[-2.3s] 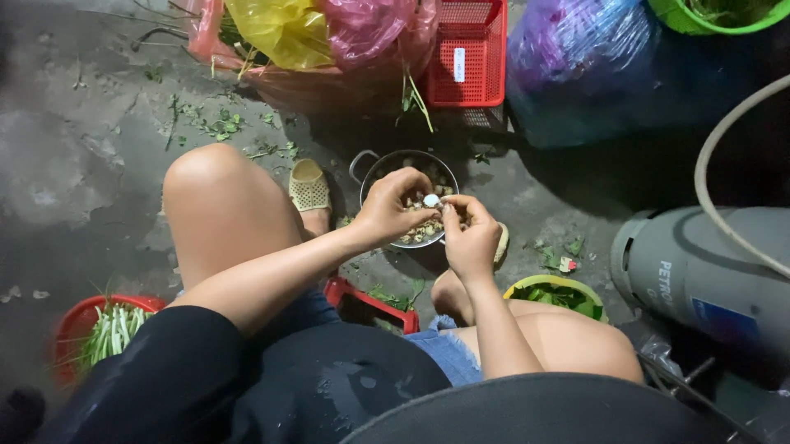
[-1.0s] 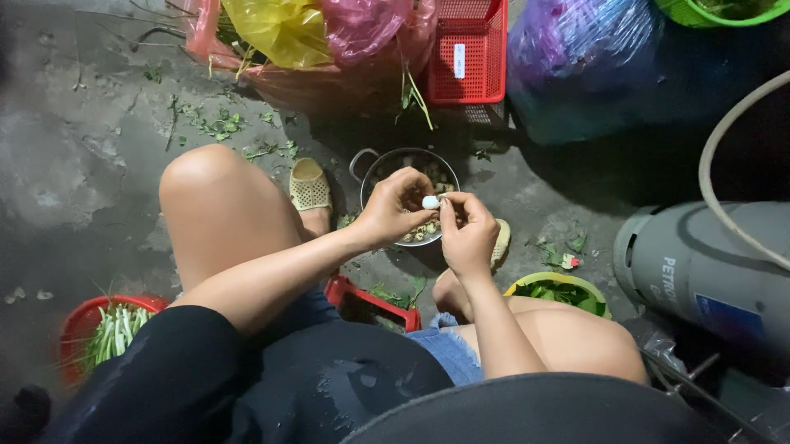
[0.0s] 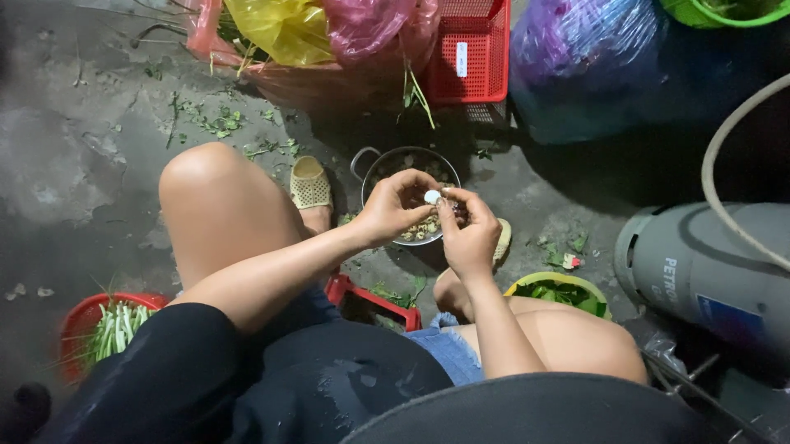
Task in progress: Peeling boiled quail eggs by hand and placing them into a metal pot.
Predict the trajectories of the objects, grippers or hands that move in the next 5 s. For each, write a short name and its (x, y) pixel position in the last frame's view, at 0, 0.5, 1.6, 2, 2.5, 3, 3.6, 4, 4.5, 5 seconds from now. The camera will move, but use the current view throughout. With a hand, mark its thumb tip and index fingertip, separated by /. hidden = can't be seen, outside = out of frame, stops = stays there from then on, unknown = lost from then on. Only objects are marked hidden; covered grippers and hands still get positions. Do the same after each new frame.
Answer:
left hand: (438, 209)/(438, 187) (439, 210)/(442, 190) (431, 204)/(436, 186) (435, 209)/(436, 193) (438, 209)/(432, 192) (438, 207)/(438, 189) (410, 185)/(420, 178) (406, 214)/(399, 213) (406, 221)/(405, 220) (412, 214)/(403, 218)
right hand: (444, 201)/(446, 192) (460, 196)/(456, 195) (456, 200)/(456, 195) (452, 198)/(446, 197) (452, 198)/(446, 197) (457, 197)/(446, 200) (454, 196)/(447, 198) (443, 200)/(445, 208) (445, 204)/(444, 204) (439, 206)/(441, 205)

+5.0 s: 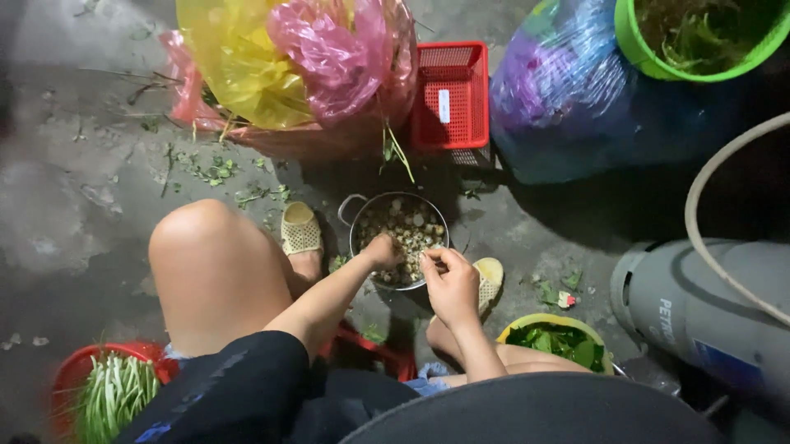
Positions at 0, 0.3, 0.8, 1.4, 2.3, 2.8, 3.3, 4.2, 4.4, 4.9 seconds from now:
quail egg: hidden hidden hidden (407, 246) (416, 257) stops
left hand: (404, 254)/(395, 258) (402, 274)/(395, 272) (403, 268)/(391, 264) (411, 251)/(416, 241) (420, 265)/(421, 249) (423, 267)/(427, 245) (423, 265)/(425, 244) (429, 271)/(427, 249) (425, 268)/(418, 241) (424, 269)/(421, 248)
right hand: (424, 258)/(425, 256) (424, 257)/(423, 256) (427, 261)/(426, 263) (426, 261)/(425, 250) (431, 260)/(430, 259) (432, 259)/(437, 255) (432, 256)/(435, 255) (444, 253)/(439, 251) stops

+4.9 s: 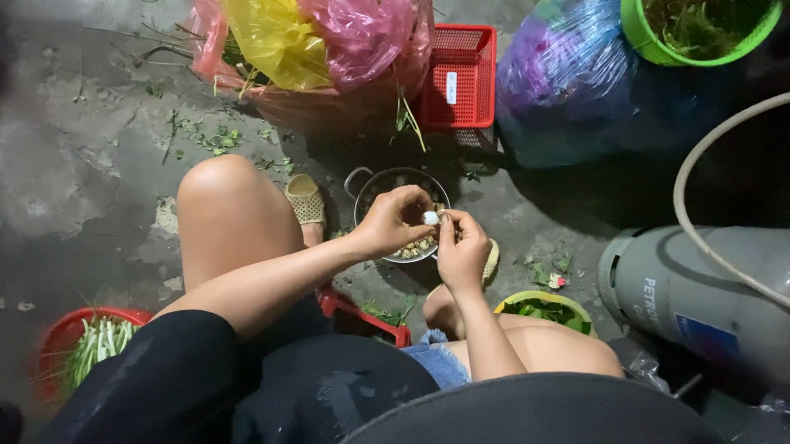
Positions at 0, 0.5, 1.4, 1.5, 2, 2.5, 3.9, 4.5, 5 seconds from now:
left hand: (432, 231)/(431, 210) (432, 228)/(430, 208) (438, 227)/(443, 206) (437, 227)/(440, 203) (437, 228)/(441, 208) (437, 228)/(442, 206) (436, 230)/(435, 212) (409, 210)/(422, 208) (399, 240)/(394, 241)

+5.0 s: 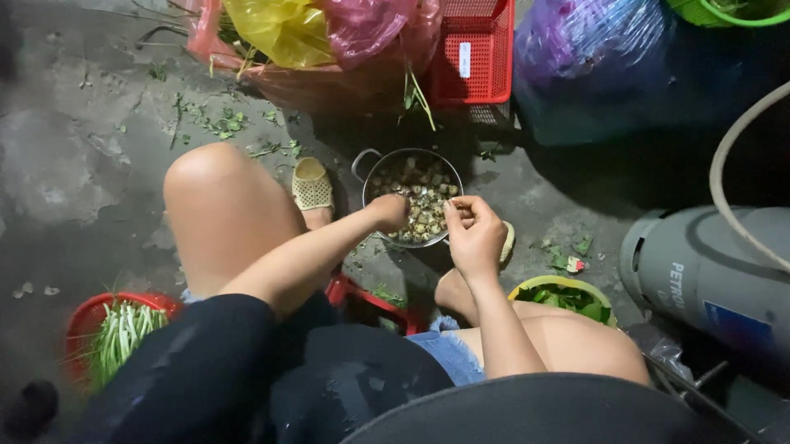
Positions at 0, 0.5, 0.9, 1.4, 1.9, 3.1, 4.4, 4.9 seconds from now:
left hand: (408, 222)/(403, 223) (418, 225)/(421, 221) (417, 234)/(414, 233) (410, 238)/(402, 237) (429, 208)/(422, 206) (439, 211)/(442, 187) (435, 214)/(442, 195) (439, 216)/(446, 196)

